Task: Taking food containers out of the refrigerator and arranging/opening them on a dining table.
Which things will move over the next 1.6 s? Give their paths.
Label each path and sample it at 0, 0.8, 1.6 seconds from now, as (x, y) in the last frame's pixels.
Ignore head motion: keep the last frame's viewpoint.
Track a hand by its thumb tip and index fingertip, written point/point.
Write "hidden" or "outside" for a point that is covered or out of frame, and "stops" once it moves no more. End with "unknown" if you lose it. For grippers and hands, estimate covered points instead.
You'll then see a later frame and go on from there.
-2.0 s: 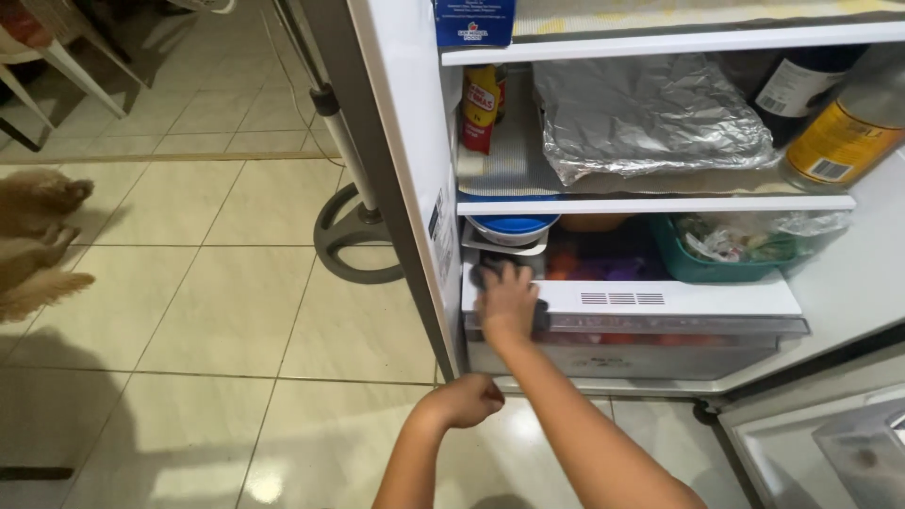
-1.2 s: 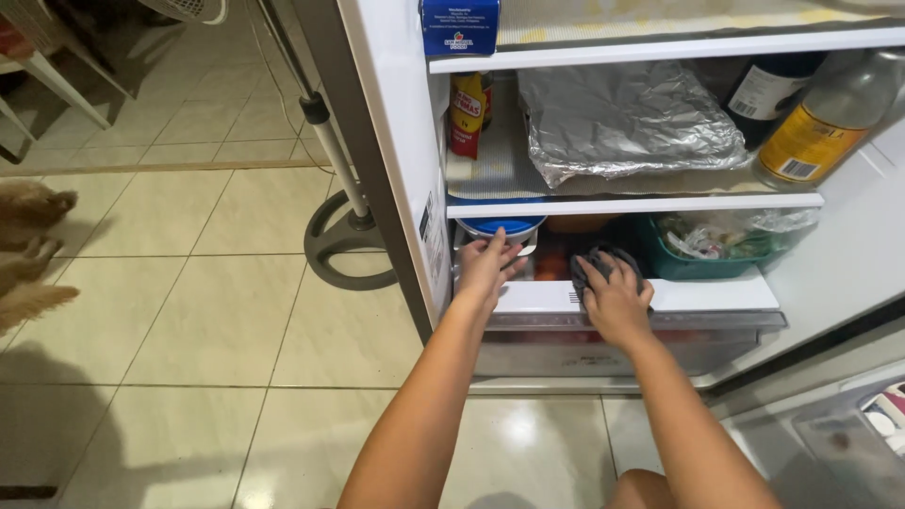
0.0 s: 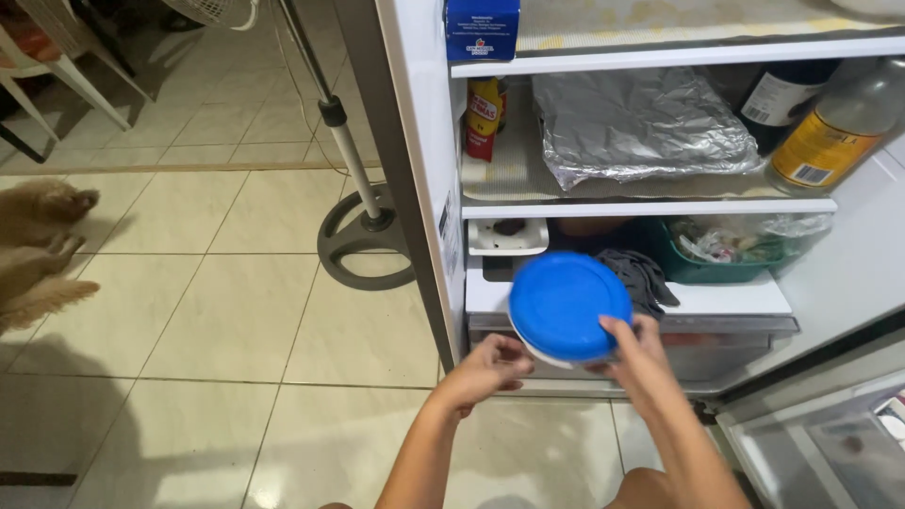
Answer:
round translucent food tub: (567, 320) (636, 386) (532, 414)
round blue lid: (570, 304) (643, 373) (533, 400)
small white square dish: (506, 236) (519, 251) hidden
left hand: (530, 360)/(522, 348) (512, 260)/(515, 252) (512, 385)/(505, 363)
right hand: (608, 320)/(620, 315) (698, 391)/(686, 358) (584, 380)/(584, 356)

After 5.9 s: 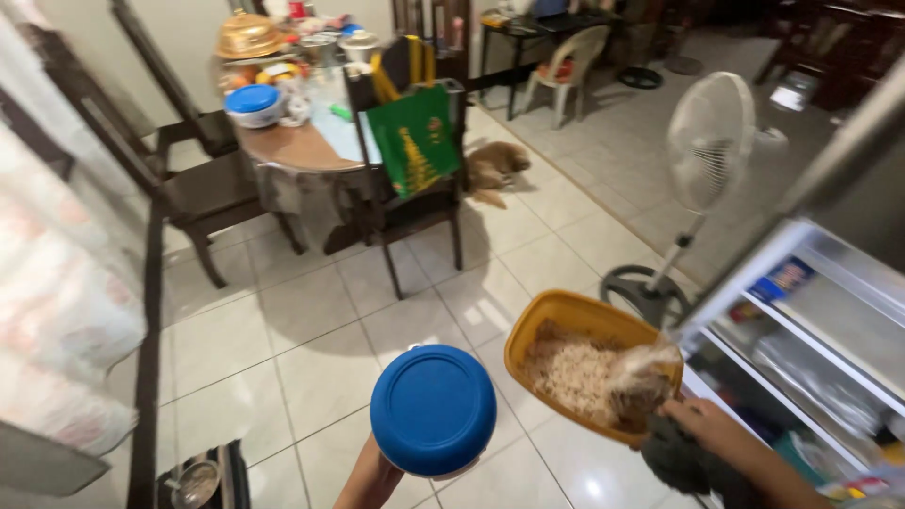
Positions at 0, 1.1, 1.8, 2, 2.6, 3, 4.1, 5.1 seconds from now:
dark gray cloth: (689, 460) (360, 205) (327, 164) (330, 174) (364, 169) (348, 116) stops
round translucent food tub: hidden (243, 229) (217, 123) (221, 112) (249, 88) (268, 83) (351, 109) (318, 84)
round blue lid: hidden (238, 217) (214, 112) (219, 101) (248, 78) (267, 73) (351, 100) (316, 75)
small white square dish: hidden hidden hidden hidden hidden hidden (321, 123) (291, 85)
yellow container of rice: (591, 365) (309, 170) (303, 123) (311, 132) (293, 135) stops
small clear plastic bag: (641, 375) (331, 165) (316, 125) (322, 135) (301, 141) (301, 141) (301, 141) (301, 130)
right hand: (670, 412)/(664, 424) (353, 187)/(356, 207) (334, 149)/(335, 160) (338, 160)/(340, 171) (368, 157)/(380, 168) (322, 91)/(339, 100) (377, 123)/(391, 136) (315, 132)/(319, 133)

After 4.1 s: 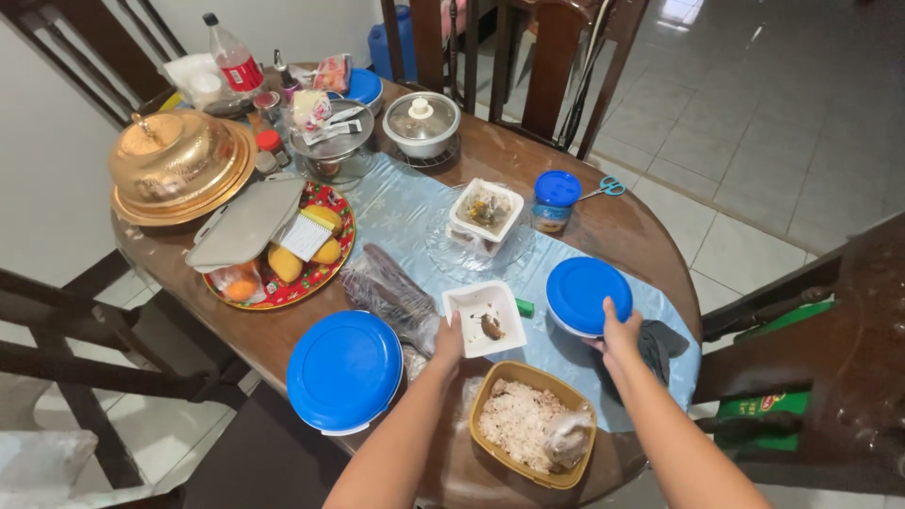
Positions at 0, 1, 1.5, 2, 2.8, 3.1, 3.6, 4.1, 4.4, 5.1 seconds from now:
round translucent food tub: (585, 307) (564, 317) stops
round blue lid: (588, 294) (568, 307) stops
small clear plastic bag: (567, 437) (570, 422) (546, 373) (560, 380) (540, 367) (540, 368) (530, 378) (552, 373) (536, 382) (551, 363)
left hand: (457, 312)/(461, 311) (522, 364)/(526, 344) (537, 363)/(544, 357) (543, 375)/(555, 360) (539, 365)/(538, 346) (543, 347)/(549, 346) (550, 351)/(551, 352) (551, 348)/(557, 348) (552, 351)/(557, 349) (513, 319)/(520, 316)
right hand: (606, 297)/(622, 302) (574, 397)/(577, 393) (611, 346)/(600, 337) (578, 360)/(571, 344) (555, 366)/(565, 347) (565, 368)/(572, 348) (553, 367)/(558, 359) (599, 359)/(592, 355) (619, 361)/(605, 354) (628, 372)/(616, 369)

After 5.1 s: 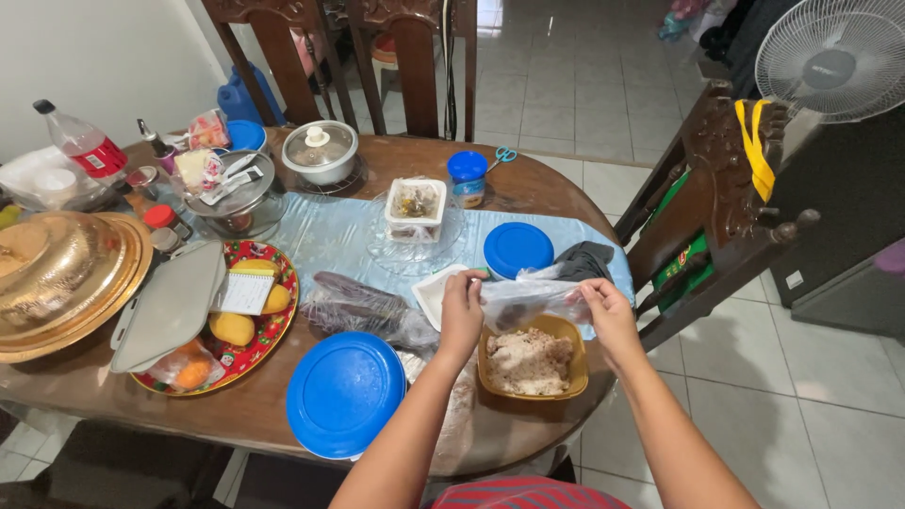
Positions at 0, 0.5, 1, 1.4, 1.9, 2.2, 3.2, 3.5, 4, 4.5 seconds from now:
small clear plastic bag: (529, 301) (528, 304) (539, 291) (550, 308) (555, 301) (552, 312) (536, 318) (539, 312) (534, 331) (548, 321)
left hand: (480, 282)/(485, 278) (506, 285)/(508, 283) (511, 286)/(505, 292) (546, 313)/(527, 280) (546, 332)/(539, 315) (531, 316)/(533, 316) (519, 288)/(539, 272) (516, 292)/(515, 275) (526, 298)/(527, 293) (530, 290)/(529, 291)
right hand: (586, 285)/(576, 288) (566, 309)/(562, 301) (574, 303)/(568, 291) (572, 294)/(558, 295) (586, 288)/(568, 281) (578, 304)/(569, 288) (552, 322)/(527, 314) (579, 311)/(564, 305) (551, 334)/(538, 325) (574, 317)/(560, 303)

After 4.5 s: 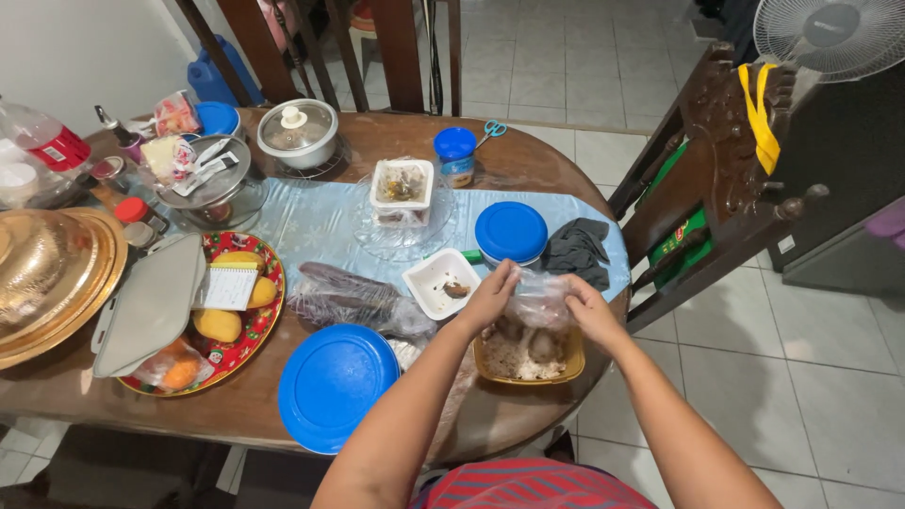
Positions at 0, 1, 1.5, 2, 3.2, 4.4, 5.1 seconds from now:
round translucent food tub: (511, 243) (511, 243) (511, 243) (511, 243) (511, 243) (511, 243) (477, 245)
round blue lid: (511, 232) (511, 232) (511, 232) (511, 232) (511, 232) (511, 232) (475, 234)
small white square dish: (441, 283) (441, 283) (441, 283) (414, 323) (465, 297) (393, 307) (395, 279)
small clear plastic bag: (539, 303) (466, 310) (432, 321) hidden hidden hidden hidden
left hand: (519, 273)/(518, 273) (443, 297)/(452, 288) (426, 329)/(418, 327) (384, 374)/(372, 373) (455, 307)/(446, 285) (372, 299)/(371, 311) (400, 303)/(363, 315)
right hand: (565, 297)/(551, 284) (499, 322)/(489, 320) (439, 314)/(433, 291) (427, 282)/(428, 280) (472, 330)/(478, 310) (501, 302)/(502, 292) (494, 240)/(508, 250)

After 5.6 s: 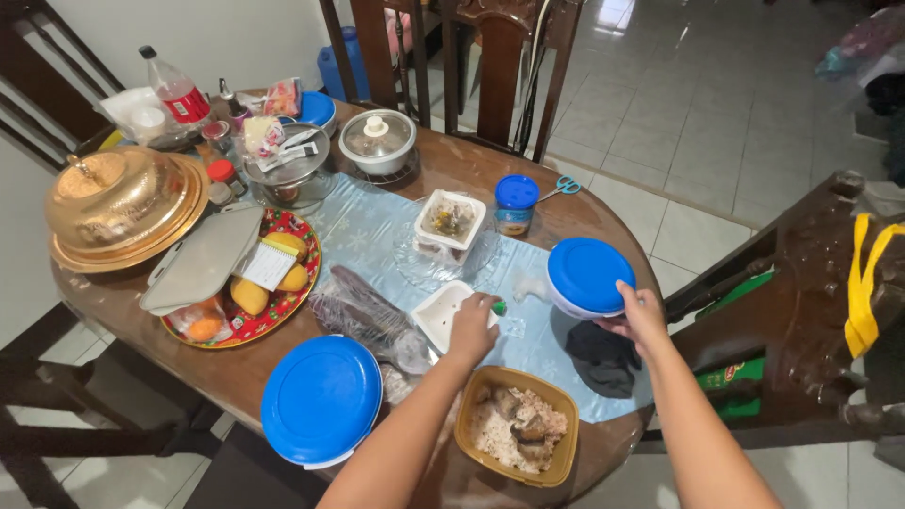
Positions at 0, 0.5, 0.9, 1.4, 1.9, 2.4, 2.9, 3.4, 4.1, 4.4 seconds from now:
round translucent food tub: (587, 288) (618, 330) (610, 327) (614, 332) (619, 336) (588, 329) (545, 332) (490, 356) (452, 348) (430, 349)
round blue lid: (591, 274) (623, 317) (614, 314) (617, 320) (622, 324) (590, 317) (548, 320) (492, 341) (436, 350) (522, 299)
small white square dish: (450, 315) (468, 332) (468, 332) (468, 332) (468, 332) (468, 332) (468, 332) hidden hidden hidden
small clear plastic bag: (530, 287) (537, 298) (531, 327) (528, 353) hidden hidden hidden hidden hidden hidden
left hand: (495, 326)/(500, 300) (526, 319)/(531, 313) (516, 348)/(523, 338) (521, 367)/(531, 340) (524, 353)/(523, 347) (464, 332)/(458, 307) (467, 299)/(494, 302) (436, 315)/(501, 314) (412, 323)/(474, 313) (387, 326)/(459, 311)
right hand: (620, 283)/(626, 296) (649, 329)/(659, 344) (639, 327)/(649, 343) (642, 330)/(652, 346) (644, 333)/(655, 350) (618, 320)/(625, 332) (583, 302)/(582, 298) (502, 307)/(501, 279) (458, 362)/(472, 317) (606, 286)/(584, 299)

